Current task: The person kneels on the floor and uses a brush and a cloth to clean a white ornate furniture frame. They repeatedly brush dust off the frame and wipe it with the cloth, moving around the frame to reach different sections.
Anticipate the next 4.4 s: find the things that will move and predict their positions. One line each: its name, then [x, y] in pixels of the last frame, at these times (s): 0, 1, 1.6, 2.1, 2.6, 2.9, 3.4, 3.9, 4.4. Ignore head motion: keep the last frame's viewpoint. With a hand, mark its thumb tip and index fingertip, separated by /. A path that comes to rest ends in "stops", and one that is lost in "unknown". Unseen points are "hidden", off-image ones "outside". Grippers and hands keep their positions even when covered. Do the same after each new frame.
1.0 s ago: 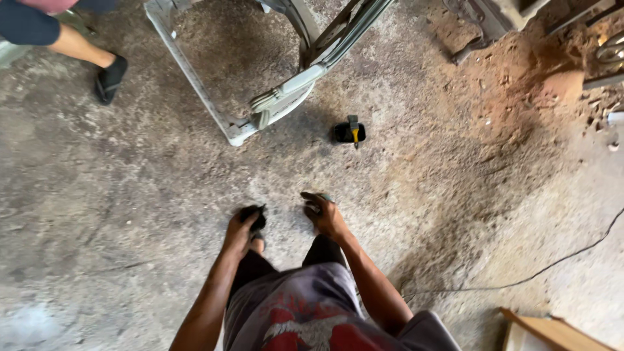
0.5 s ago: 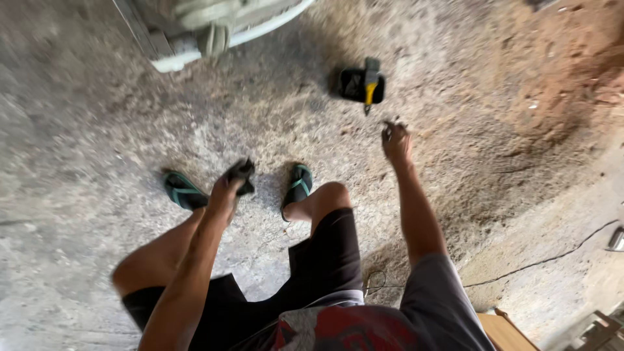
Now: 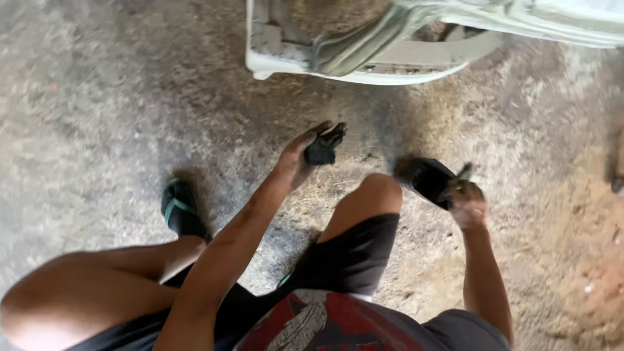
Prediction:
yellow-handled paintbrush: [461, 178] [299, 170] [340, 152] [327, 158] [312, 119] [321, 116] [382, 97] [356, 120] [339, 129]
dark cloth: [324, 146] hidden [267, 130] [275, 126] [216, 121] [236, 126] [242, 125] [236, 130] [256, 60]
left hand: [312, 136]/[331, 126] [257, 108]/[268, 103] [252, 112]/[257, 115] [250, 97]/[258, 110] [208, 113]/[217, 107] [230, 122]/[238, 112] [235, 119]/[243, 121] [232, 117]/[237, 113] [253, 42]/[263, 43]
right hand: [455, 190]/[453, 182] [291, 172]/[290, 161] [345, 156]/[351, 146] [330, 165]/[335, 153] [325, 139]/[308, 127] [332, 132]/[318, 122] [388, 121]/[380, 119] [365, 123]/[368, 113] [332, 154]/[325, 148]

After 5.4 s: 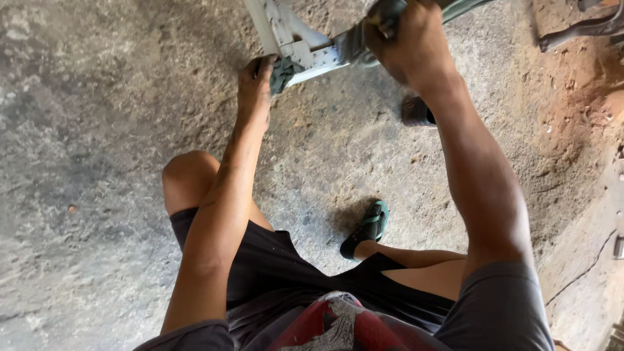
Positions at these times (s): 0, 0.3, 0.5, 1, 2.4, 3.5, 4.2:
yellow-handled paintbrush: [382, 21] [332, 36] [380, 12] hidden outside [560, 81] [497, 72]
dark cloth: [279, 74] [274, 76] [265, 75] [262, 67] [256, 75] [261, 79] [258, 69]
left hand: [271, 59]/[279, 59] [261, 63]/[270, 58] [251, 59]/[261, 54] [247, 54]/[257, 51] [246, 59]/[251, 55] [249, 65]/[253, 60] [244, 58]/[248, 49]
right hand: [373, 33]/[380, 24] [333, 47]/[338, 22] [392, 30]/[387, 6] [388, 25]/outside outside [555, 92]/[573, 97] [519, 93]/[524, 85]

